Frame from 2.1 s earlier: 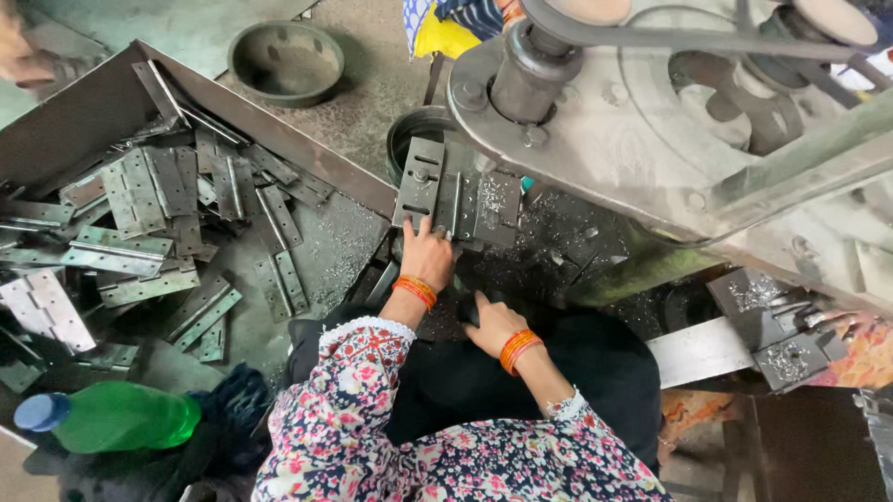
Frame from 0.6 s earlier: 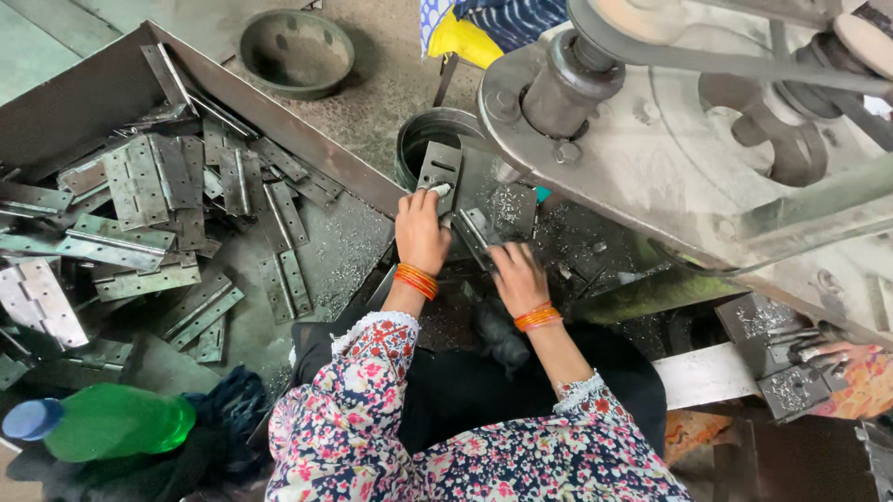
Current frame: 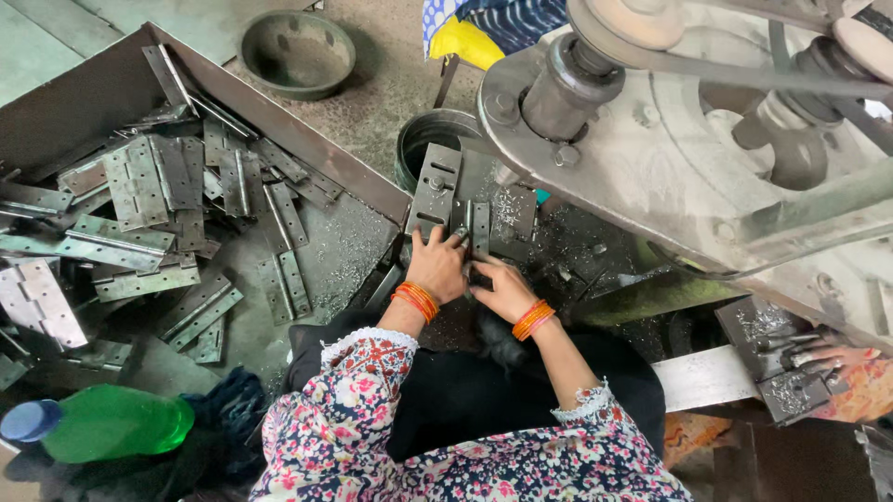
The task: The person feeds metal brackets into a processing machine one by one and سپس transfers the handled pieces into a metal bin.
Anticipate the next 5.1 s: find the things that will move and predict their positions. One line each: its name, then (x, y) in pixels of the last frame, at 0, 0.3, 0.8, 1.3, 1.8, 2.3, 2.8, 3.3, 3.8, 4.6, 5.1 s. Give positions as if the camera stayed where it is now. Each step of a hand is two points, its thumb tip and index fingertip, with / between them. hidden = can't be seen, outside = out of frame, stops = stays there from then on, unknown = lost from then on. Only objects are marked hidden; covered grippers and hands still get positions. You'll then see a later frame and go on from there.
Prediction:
steel hinge: (470, 227) (471, 231) (470, 223) (468, 218) (465, 203) (467, 197) (466, 181) (470, 172) hidden hidden hidden
steel hinge: (285, 286) (285, 286) (285, 286) (285, 286) (285, 286) (285, 286) (285, 286) (285, 286) (285, 286) (288, 283) (376, 215)
metal lever with black grip: (490, 323) (490, 318) (484, 296) (474, 356) (476, 328) (480, 327) (466, 335) (471, 329) (469, 314) stops
left hand: (465, 271)/(461, 251) (466, 262)/(462, 253) (457, 254)/(458, 241) (462, 244)/(461, 235) (460, 236)/(456, 233) (458, 234)/(455, 232) (457, 233)/(454, 224) (461, 221)/(458, 211) (405, 218)/(398, 192) (298, 294)/(242, 284) (369, 222)/(342, 180)
right hand: (474, 291)/(473, 266) (484, 311)/(493, 281) (475, 309)/(488, 275) (463, 402)/(477, 346) (473, 369)/(482, 315) (475, 352)/(483, 309) (462, 376)/(469, 325) (472, 367)/(478, 316) (472, 352)/(475, 309) (474, 342)/(478, 304) (469, 342)/(474, 301)

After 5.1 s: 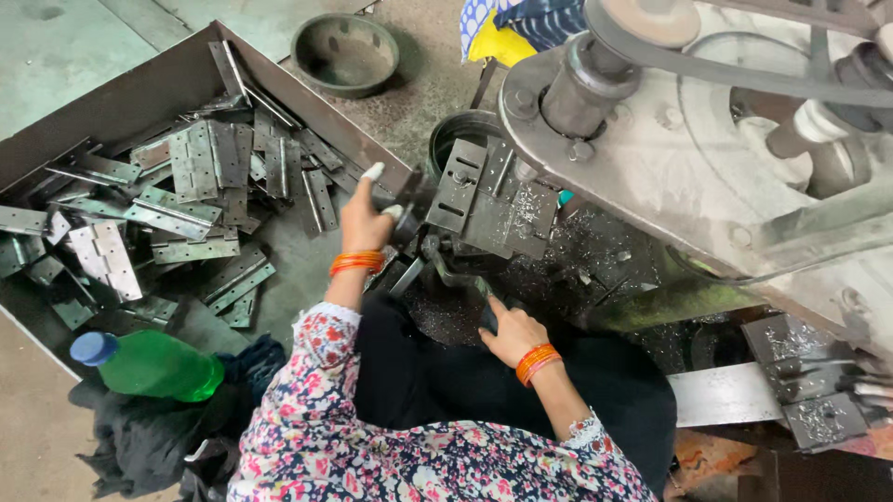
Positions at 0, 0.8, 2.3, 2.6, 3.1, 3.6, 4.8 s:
steel hinge: (403, 204) (481, 221) (485, 205) (484, 202) (485, 206) (485, 204) (488, 175)
metal lever with black grip: (488, 303) (489, 309) (483, 329) (490, 319) (492, 317) (488, 331) (483, 335)
left hand: (397, 210)/(375, 169) (477, 266)/(475, 245) (478, 249)/(474, 242) (482, 240)/(477, 235) (481, 234)/(478, 229) (480, 236)/(478, 230) (485, 212)/(482, 204)
right hand: (482, 333)/(491, 295) (480, 339)/(495, 296) (475, 371)/(494, 320) (485, 344)/(501, 305) (486, 339)/(500, 298) (482, 368)/(499, 319) (475, 367)/(488, 318)

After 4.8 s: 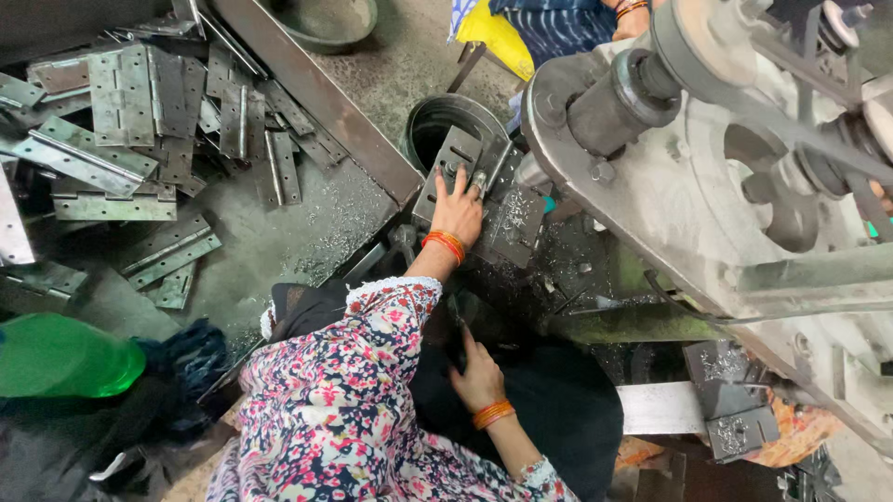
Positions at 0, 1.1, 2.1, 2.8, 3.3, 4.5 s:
steel hinge: (493, 173) (480, 211) (478, 219) (534, 241) (475, 220) (475, 205)
metal lever with black grip: (458, 335) (470, 305) (472, 307) (479, 324) (479, 324) (464, 321)
left hand: (476, 209)/(473, 199) (456, 248)/(457, 231) (461, 254)/(463, 239) (493, 231)/(493, 213) (462, 249)/(461, 238) (462, 238)/(458, 235)
right hand: (444, 366)/(464, 317) (462, 333)/(473, 289) (461, 331)/(473, 289) (537, 264)/(545, 257) (477, 272)/(480, 243) (459, 345)/(471, 309)

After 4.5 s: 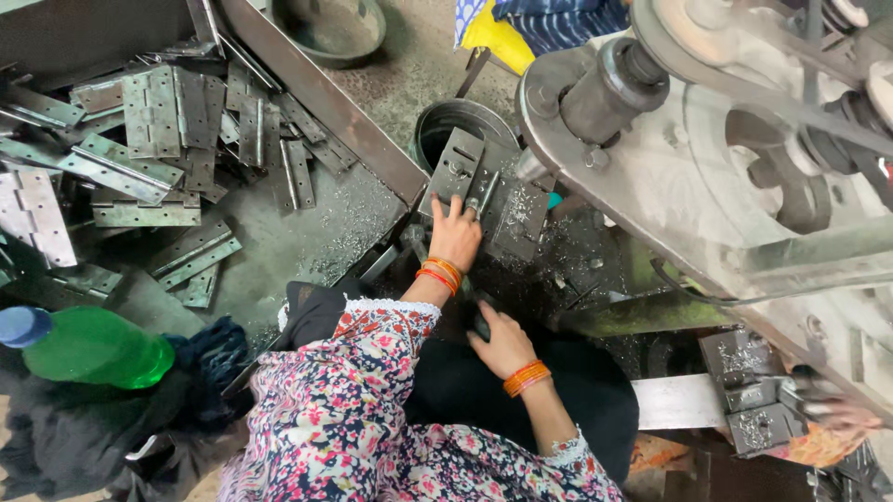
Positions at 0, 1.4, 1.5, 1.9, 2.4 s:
steel hinge: (484, 198) (495, 172) (498, 171) (500, 165) (503, 162)
metal lever with black grip: (477, 314) (479, 317) (471, 331) (471, 329) (478, 322)
left hand: (472, 232)/(469, 229) (484, 214)/(480, 203) (485, 210)/(481, 199) (486, 207)/(482, 192) (494, 201)/(488, 192)
right hand: (473, 338)/(483, 301) (475, 338)/(481, 307) (468, 358)/(474, 324) (469, 351)/(472, 318) (472, 344)/(479, 312)

